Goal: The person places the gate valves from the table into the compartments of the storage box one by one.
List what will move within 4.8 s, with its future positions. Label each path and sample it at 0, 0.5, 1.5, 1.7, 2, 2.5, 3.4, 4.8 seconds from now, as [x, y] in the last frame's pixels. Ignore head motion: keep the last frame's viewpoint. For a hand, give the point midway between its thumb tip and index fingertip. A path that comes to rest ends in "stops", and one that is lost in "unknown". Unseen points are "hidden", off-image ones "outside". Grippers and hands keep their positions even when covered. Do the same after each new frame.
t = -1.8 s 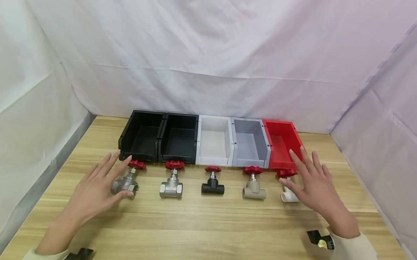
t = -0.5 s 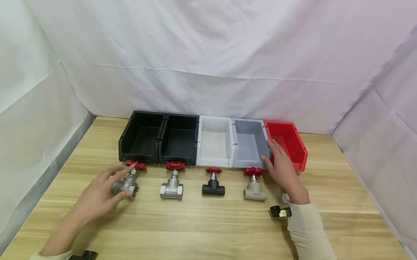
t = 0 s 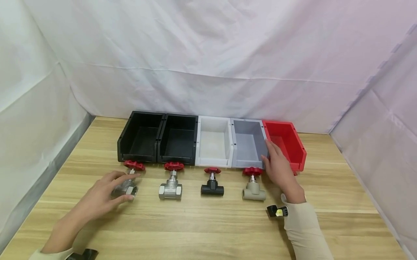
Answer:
silver metal gate valve with red handwheel: [128, 183] [129, 183] [129, 183] [129, 183] [129, 182] [130, 182] [131, 181] [138, 154]
left hand: [135, 187] [135, 193] [134, 194] [134, 195] [135, 195] [134, 194] [136, 194] [144, 166]

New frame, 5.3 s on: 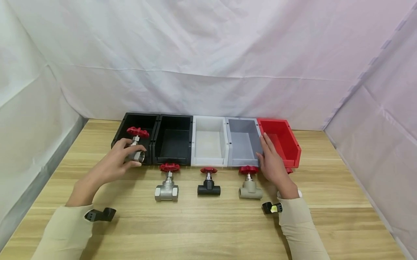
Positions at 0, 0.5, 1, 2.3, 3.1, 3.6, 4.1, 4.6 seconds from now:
silver metal gate valve with red handwheel: [136, 147] [137, 141] stops
left hand: [141, 158] [142, 150] [145, 147] [147, 146] [144, 146] [140, 150] [144, 163] [156, 172]

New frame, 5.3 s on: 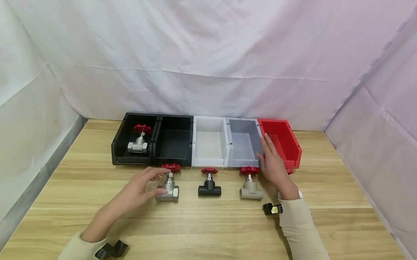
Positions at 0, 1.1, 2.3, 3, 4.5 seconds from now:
left hand: [167, 182] [173, 194] [177, 195] stops

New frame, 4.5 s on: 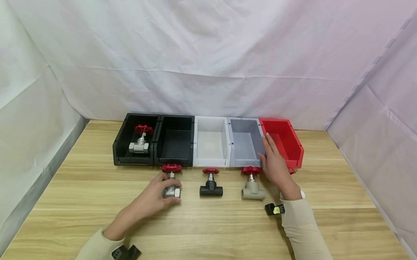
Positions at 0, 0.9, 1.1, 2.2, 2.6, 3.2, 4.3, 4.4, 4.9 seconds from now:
silver metal gate valve with red handwheel: [171, 185] [172, 184] [172, 183] [175, 150] [176, 143] [176, 140] [178, 143] stops
left hand: [181, 195] [182, 195] [181, 193] [184, 160] [184, 152] stops

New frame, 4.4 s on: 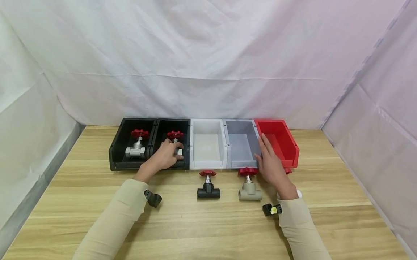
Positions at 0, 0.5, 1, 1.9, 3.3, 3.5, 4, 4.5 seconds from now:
left hand: [182, 153] [182, 153] [182, 152] [192, 162] [210, 189] [212, 190] [214, 191] [216, 192]

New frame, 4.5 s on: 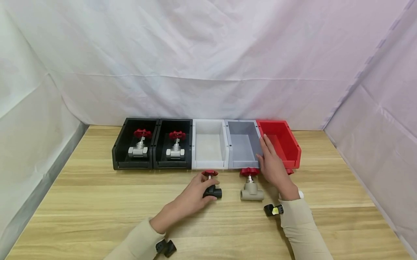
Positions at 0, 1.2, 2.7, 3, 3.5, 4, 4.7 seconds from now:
black gate valve with red handwheel: [210, 186] [211, 186] [213, 165] [214, 157] [212, 150] stops
left hand: [218, 192] [219, 196] [222, 173] [222, 165] [221, 156] [219, 153] [218, 152]

